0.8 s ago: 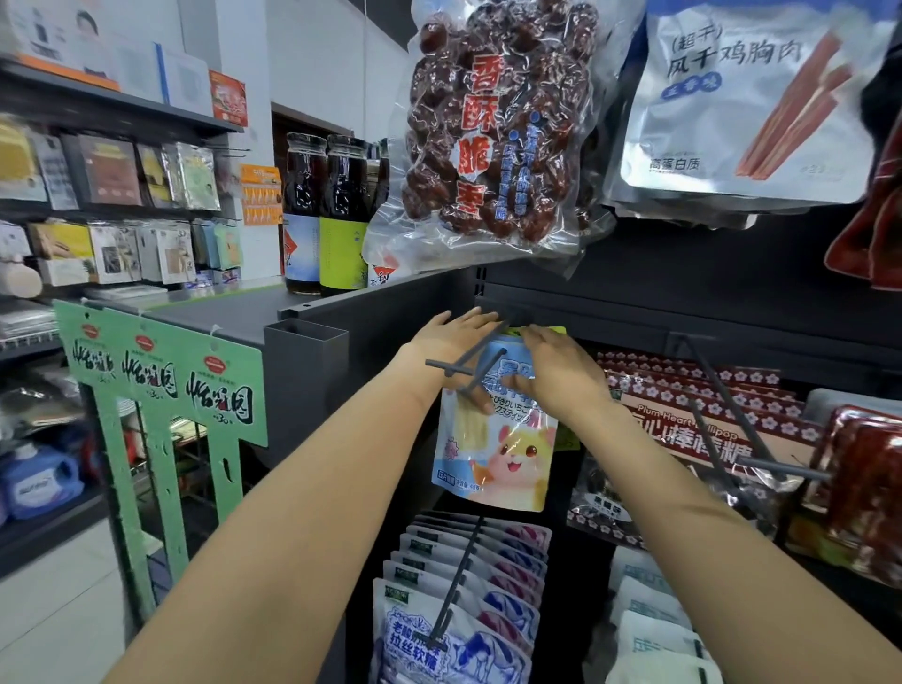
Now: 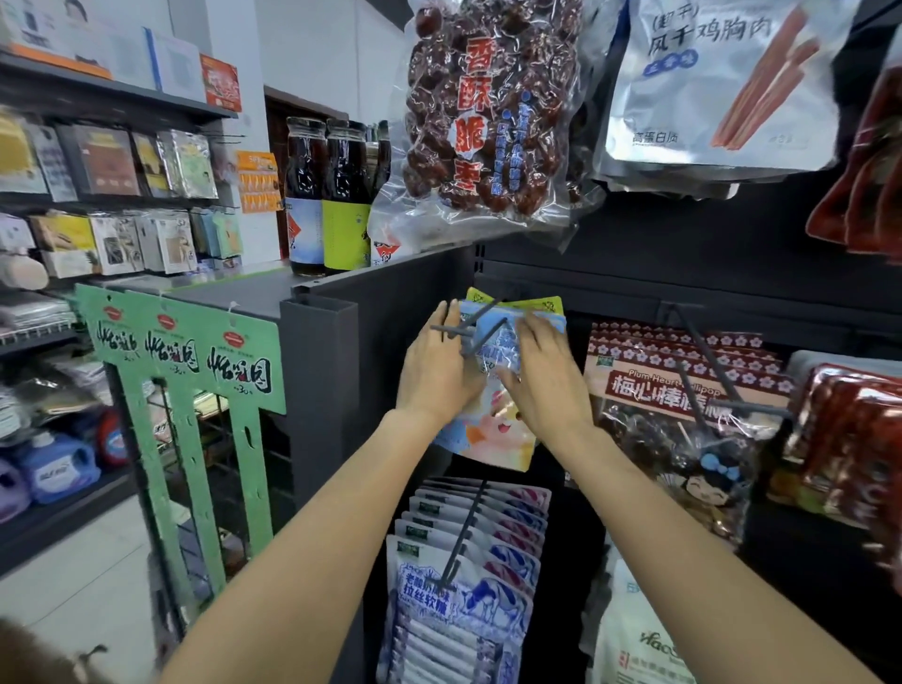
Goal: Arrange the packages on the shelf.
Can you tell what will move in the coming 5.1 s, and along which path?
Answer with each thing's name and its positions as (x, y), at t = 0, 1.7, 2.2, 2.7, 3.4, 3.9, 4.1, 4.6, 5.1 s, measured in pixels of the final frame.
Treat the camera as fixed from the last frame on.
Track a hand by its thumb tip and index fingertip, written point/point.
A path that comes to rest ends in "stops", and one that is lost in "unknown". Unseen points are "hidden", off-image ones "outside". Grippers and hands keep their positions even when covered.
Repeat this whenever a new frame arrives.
bunch of blue-and-white chewy candy packs: (462, 599) (473, 586) (474, 584) stops
bunch of white candy bags: (645, 642) (645, 642) (645, 642) outside (703, 683) outside outside outside outside
empty brown cardboard box: (28, 663) (28, 663) (28, 663) (28, 663) (28, 663) (28, 663) (28, 663) (28, 663) outside
left hand: (480, 361)/(452, 300) (475, 551)/(393, 501) (478, 588)/(396, 527) (548, 628)/(544, 604) (679, 651)/(598, 539) (634, 614)/(667, 543) (655, 630)/(667, 544) (644, 625)/(646, 595) outside
right hand: (500, 363)/(518, 313) (501, 544)/(547, 491) unknown

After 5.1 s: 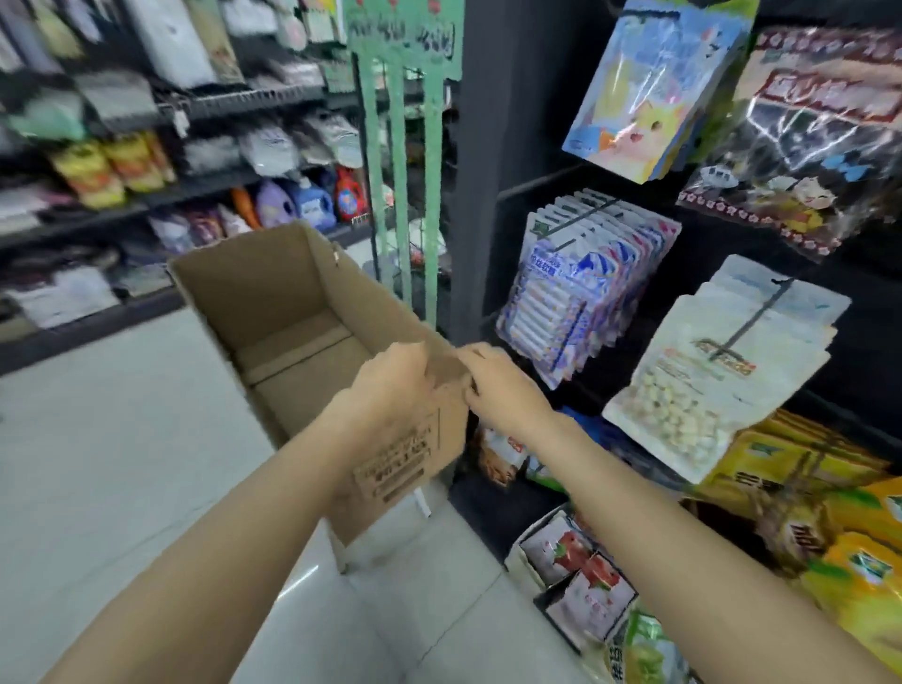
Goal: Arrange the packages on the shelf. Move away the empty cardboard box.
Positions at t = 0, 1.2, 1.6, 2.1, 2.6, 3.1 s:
empty brown cardboard box: (324, 367) (188, 415) (156, 466) (39, 438) outside outside
left hand: (434, 371)/(430, 361) outside outside outside outside outside
right hand: (470, 386)/(450, 353) (18, 431)/(20, 426) outside outside outside outside

